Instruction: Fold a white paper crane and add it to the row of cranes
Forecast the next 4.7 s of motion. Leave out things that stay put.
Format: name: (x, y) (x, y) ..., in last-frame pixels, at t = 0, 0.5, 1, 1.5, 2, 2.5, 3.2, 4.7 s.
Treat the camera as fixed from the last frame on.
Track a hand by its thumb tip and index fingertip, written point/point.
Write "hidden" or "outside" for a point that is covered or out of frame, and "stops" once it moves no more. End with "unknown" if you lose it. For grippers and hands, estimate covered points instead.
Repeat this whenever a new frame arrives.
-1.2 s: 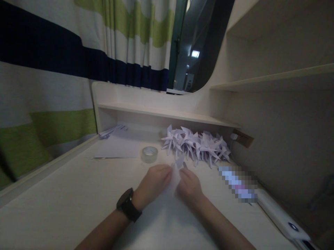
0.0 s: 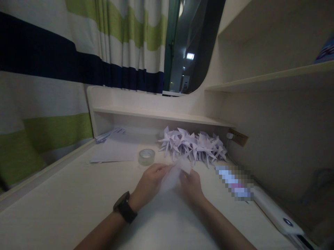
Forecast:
white paper crane: (175, 174) (171, 170) (170, 170) (171, 158) (172, 155) (171, 151) (174, 154) (167, 147)
left hand: (166, 175)/(174, 167) (166, 171)/(171, 169) (171, 180)/(173, 180) (168, 174)/(171, 177) (164, 168)/(164, 176) (164, 169)/(165, 168) (165, 171)/(166, 171) (164, 173)/(164, 169)
right hand: (179, 170)/(177, 172) (180, 170)/(177, 170) (174, 165)/(175, 156) (178, 153)/(183, 150) (184, 163)/(181, 150) (173, 168)/(173, 164) (182, 162)/(183, 154) (152, 157)/(155, 147)

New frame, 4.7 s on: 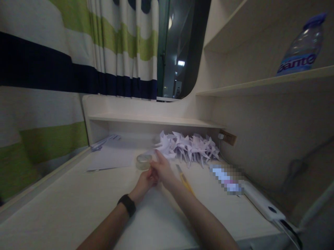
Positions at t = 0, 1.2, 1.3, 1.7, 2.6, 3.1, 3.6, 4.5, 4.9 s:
white paper crane: (163, 150) (175, 142) (175, 142) (176, 143) (173, 146) (169, 148) (166, 147) (162, 147) (160, 148)
left hand: (161, 175)/(161, 172) (152, 172)/(153, 166) (152, 172)/(153, 166) (151, 173)/(153, 167) (152, 173)/(154, 168) stops
right hand: (150, 160)/(152, 151) (170, 158)/(169, 159) (170, 157)/(170, 158) (172, 157)/(172, 157) (166, 155)/(167, 156) (163, 151)/(165, 151) (165, 155)/(164, 155) (164, 152)/(165, 152) (163, 154)/(163, 154)

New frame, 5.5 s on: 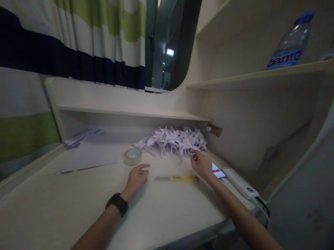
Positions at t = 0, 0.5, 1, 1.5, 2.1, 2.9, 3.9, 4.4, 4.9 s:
yellow utility knife: (179, 179) (181, 179) (174, 183) (177, 171) stops
left hand: (147, 171)/(150, 166) (178, 195)/(177, 189) (162, 179)/(165, 177) (157, 178)/(159, 178) (158, 179)/(158, 184) (158, 180)/(159, 183) stops
right hand: (192, 158)/(192, 152) (206, 169)/(207, 158) (188, 182)/(182, 178) (181, 180)/(183, 179) (204, 167)/(209, 159) (207, 170)/(210, 160) (224, 180)/(218, 175) stops

